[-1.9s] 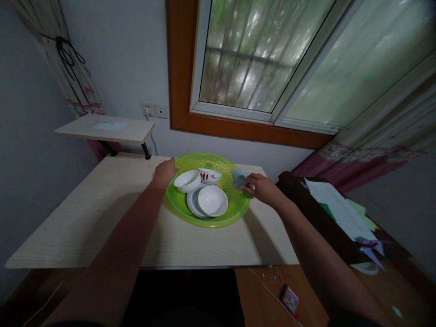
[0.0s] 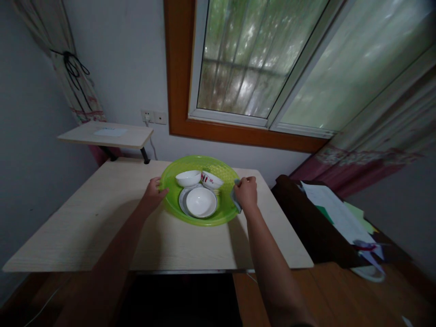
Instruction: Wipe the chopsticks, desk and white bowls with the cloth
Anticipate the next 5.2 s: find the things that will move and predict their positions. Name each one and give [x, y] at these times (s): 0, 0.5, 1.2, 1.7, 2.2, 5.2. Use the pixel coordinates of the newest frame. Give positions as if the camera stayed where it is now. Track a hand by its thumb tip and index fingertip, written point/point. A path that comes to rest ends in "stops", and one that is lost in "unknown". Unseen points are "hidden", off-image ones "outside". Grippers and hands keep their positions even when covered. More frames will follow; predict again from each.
grey cloth: [236, 194] [237, 195] [214, 225] [232, 202] [222, 213] [232, 203]
white patterned bowl: [188, 178] [189, 179] [197, 177] [185, 176] stops
white patterned bowl: [212, 180] [213, 182] [215, 190] [208, 185] stops
white patterned bowl: [201, 202] [199, 203] [187, 197] stops
left hand: [167, 188]/[162, 178] [169, 195]/[162, 184] [168, 177]/[167, 171] stops
right hand: [237, 184]/[237, 185] [234, 203]/[231, 208] [217, 227]/[210, 223] [232, 200]/[235, 205] [217, 210]/[224, 212] [229, 204]/[233, 208]

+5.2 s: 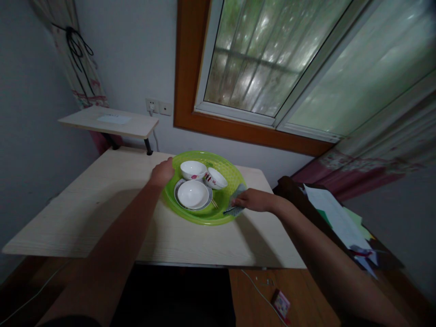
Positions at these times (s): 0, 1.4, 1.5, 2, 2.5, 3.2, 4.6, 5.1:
grey cloth: [236, 201] [236, 186] stops
white patterned bowl: [215, 178] [215, 178] [215, 178] [221, 180] [221, 180] [219, 182] [218, 193] [219, 196]
left hand: [173, 169]/[173, 163] [174, 169]/[174, 163] [173, 168]/[175, 160] [212, 181]/[215, 179] [213, 183]/[214, 184] [209, 184]/[209, 186] [209, 202]/[204, 199] [212, 204]/[208, 200]
right hand: [232, 201]/[236, 206] [234, 187]/[233, 192] [234, 186]/[232, 191] [234, 186]/[233, 191] [234, 186]/[233, 191] [235, 186]/[233, 192] [231, 185]/[233, 194] [231, 186]/[233, 195]

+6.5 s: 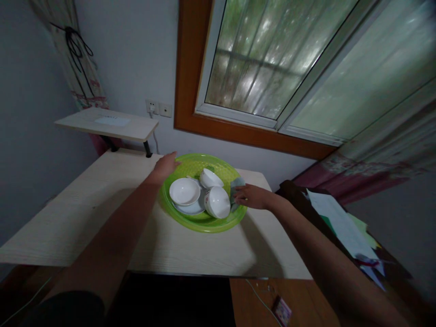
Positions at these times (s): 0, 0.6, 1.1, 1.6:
grey cloth: [235, 191] [235, 195] [226, 207] [234, 184]
white patterned bowl: [211, 179] [214, 178] [218, 185] [219, 190]
white patterned bowl: [217, 203] [212, 201] [198, 198] [195, 199]
white patterned bowl: [185, 191] [183, 183] [188, 174] [192, 173]
white plate: [192, 204] [190, 197] [183, 187] [188, 184]
left hand: [179, 163]/[179, 156] [159, 163]/[159, 160] [178, 176]/[174, 165] [177, 171]/[174, 163]

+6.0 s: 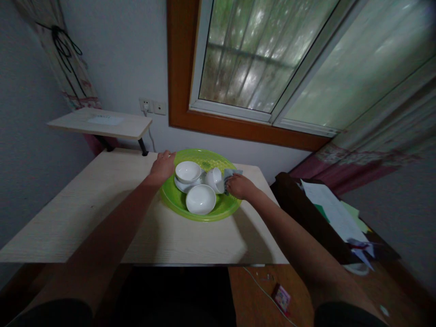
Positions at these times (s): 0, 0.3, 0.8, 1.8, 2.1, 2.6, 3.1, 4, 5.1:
grey cloth: [231, 177] [231, 176] [231, 176] [232, 174] [232, 175] [229, 195] [236, 183] stops
white patterned bowl: [215, 180] [215, 180] [218, 181] [214, 176] [214, 177] [216, 178] [218, 180] [210, 198] [210, 198]
left hand: [171, 163]/[177, 154] [204, 177]/[213, 177] [207, 181]/[209, 182] [201, 179]/[201, 181] [202, 180]/[201, 182] [201, 180]/[204, 181] [201, 179]/[209, 182] [202, 176]/[211, 175] [177, 169]/[179, 162]
right hand: [227, 187]/[229, 189] [228, 186]/[230, 189] [228, 186]/[230, 188] [231, 186]/[232, 189] [232, 186]/[232, 188] [224, 202]/[229, 205] [231, 194]/[234, 196] [236, 188]/[238, 189] [234, 191]/[235, 195]

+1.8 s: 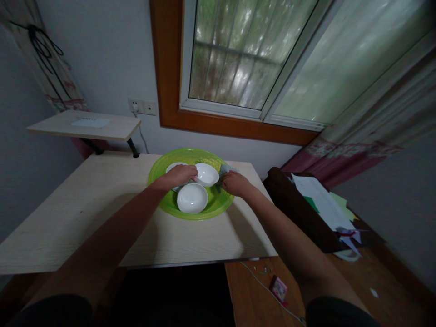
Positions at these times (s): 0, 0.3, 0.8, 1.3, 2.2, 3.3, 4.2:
grey cloth: [224, 172] [223, 172] [222, 192] [227, 180] [227, 179] [228, 182] [221, 190]
white patterned bowl: [206, 174] [206, 176] [208, 177] [210, 178] [203, 196] stops
left hand: [193, 178]/[193, 180] [194, 179]/[194, 181] [193, 179]/[196, 180] [193, 178]/[201, 180] [193, 175]/[203, 174] [169, 170]/[170, 163] [167, 163]/[165, 156]
right hand: [223, 183]/[224, 186] [224, 184]/[225, 186] [217, 200]/[222, 203] [223, 192]/[227, 193] [228, 185]/[230, 187] [226, 188]/[227, 193] [214, 195]/[219, 201]

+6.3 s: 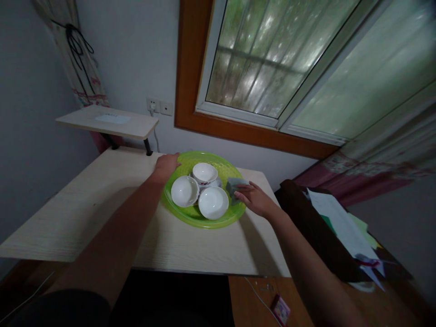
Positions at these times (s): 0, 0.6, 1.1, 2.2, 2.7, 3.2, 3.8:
grey cloth: [235, 187] [232, 185] [228, 175] [236, 193] [236, 193] [236, 193] [229, 191]
left hand: [179, 165]/[178, 156] [179, 165]/[179, 155] [179, 164]/[178, 156] [179, 160]/[174, 160] [174, 168]/[174, 159] [172, 178]/[169, 160] [171, 178]/[168, 160]
right hand: [235, 194]/[233, 200] [231, 185]/[233, 195] [224, 185]/[227, 190] [248, 194]/[236, 205] [248, 194]/[235, 206] [236, 200]/[230, 198] [223, 194]/[233, 200]

